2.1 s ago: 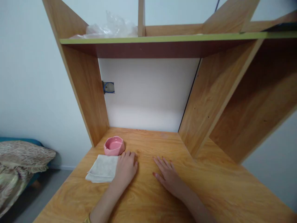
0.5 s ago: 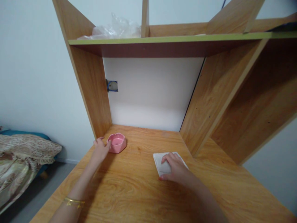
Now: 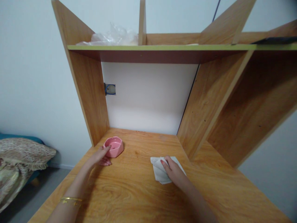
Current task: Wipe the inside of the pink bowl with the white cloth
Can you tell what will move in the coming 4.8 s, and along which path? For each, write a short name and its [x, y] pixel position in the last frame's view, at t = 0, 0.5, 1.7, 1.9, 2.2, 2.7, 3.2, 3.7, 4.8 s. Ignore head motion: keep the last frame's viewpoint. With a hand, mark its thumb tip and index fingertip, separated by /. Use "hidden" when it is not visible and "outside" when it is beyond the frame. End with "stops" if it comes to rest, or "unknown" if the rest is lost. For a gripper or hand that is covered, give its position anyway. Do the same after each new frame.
pink bowl: [117, 148] [121, 149] [151, 161] [152, 161] [150, 162] [150, 162] [147, 161] [150, 163] [151, 164]
right hand: [162, 161]/[163, 166] [166, 157]/[167, 162] [155, 165]/[161, 152] [157, 164]/[159, 153] [160, 163]/[160, 153] [158, 163]/[161, 153] [155, 165]/[160, 152] [158, 164]/[163, 151] [156, 166]/[159, 159]

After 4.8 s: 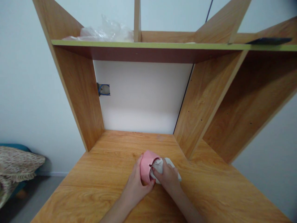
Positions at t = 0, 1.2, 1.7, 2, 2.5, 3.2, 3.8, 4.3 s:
pink bowl: [150, 167] [147, 170] [149, 171] [154, 162] [152, 164] [151, 166] [151, 167] [151, 164]
white cloth: [164, 169] [161, 174] [163, 175] [161, 174] stops
left hand: [152, 181]/[142, 156] [147, 181]/[141, 154] [152, 182]/[142, 153] [157, 184]/[138, 153] [155, 180]/[146, 165] [157, 181]/[147, 170] [154, 181]/[144, 158] [155, 182]/[144, 162]
right hand: [155, 167]/[158, 160] [158, 166]/[159, 150] [157, 169]/[158, 153] [161, 163]/[164, 151] [156, 163]/[165, 150] [159, 162]/[167, 149] [159, 163]/[165, 149] [157, 163]/[164, 149]

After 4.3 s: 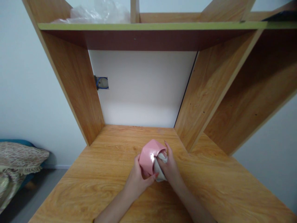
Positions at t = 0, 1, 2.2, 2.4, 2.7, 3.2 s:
pink bowl: [152, 157] [149, 162] [149, 164] [149, 164] [150, 158] [150, 158]
left hand: [156, 174]/[144, 155] [150, 169]/[140, 149] [151, 175]/[139, 148] [151, 173]/[139, 148] [153, 172]/[137, 147] [153, 170]/[140, 150]
right hand: [158, 156]/[165, 142] [159, 160]/[161, 143] [156, 160]/[161, 144] [157, 161]/[159, 144] [159, 156]/[163, 143] [158, 157]/[164, 143]

